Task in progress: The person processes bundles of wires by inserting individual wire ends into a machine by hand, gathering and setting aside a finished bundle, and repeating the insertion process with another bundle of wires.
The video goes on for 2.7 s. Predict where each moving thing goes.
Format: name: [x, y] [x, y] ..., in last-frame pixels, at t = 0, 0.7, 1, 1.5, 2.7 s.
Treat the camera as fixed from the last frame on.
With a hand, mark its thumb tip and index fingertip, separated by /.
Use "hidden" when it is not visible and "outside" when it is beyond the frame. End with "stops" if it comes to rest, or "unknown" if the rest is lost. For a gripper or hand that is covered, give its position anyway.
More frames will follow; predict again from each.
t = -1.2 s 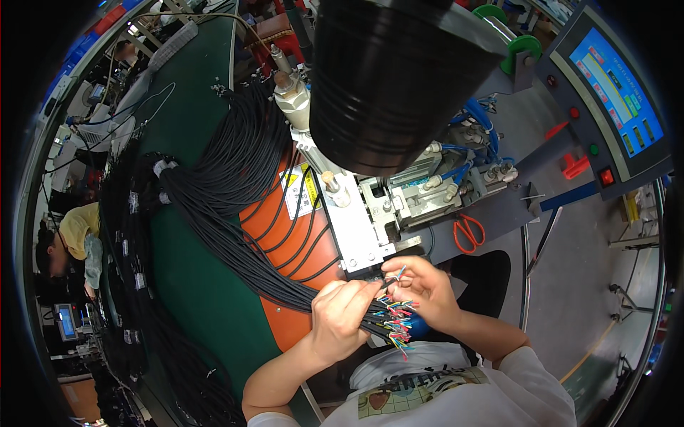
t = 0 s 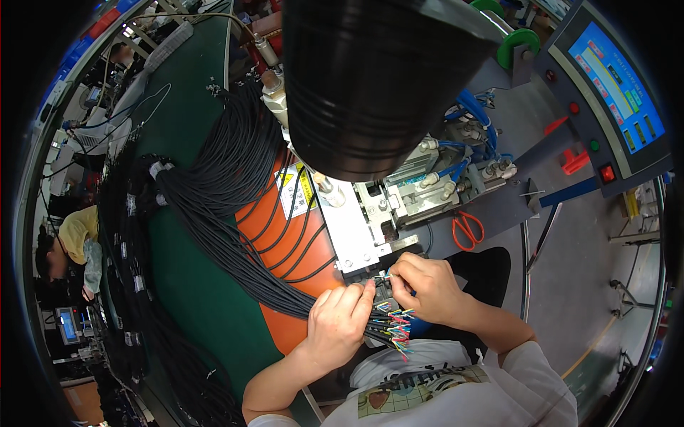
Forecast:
left hand: [369, 317]/[374, 281] [370, 304]/[381, 276] [346, 311]/[351, 286] [362, 320]/[357, 298] [362, 322]/[366, 312]
right hand: [394, 281]/[397, 275] [394, 274]/[395, 268] [393, 272]/[395, 267] [387, 296]/[376, 288] [386, 297]/[373, 293]

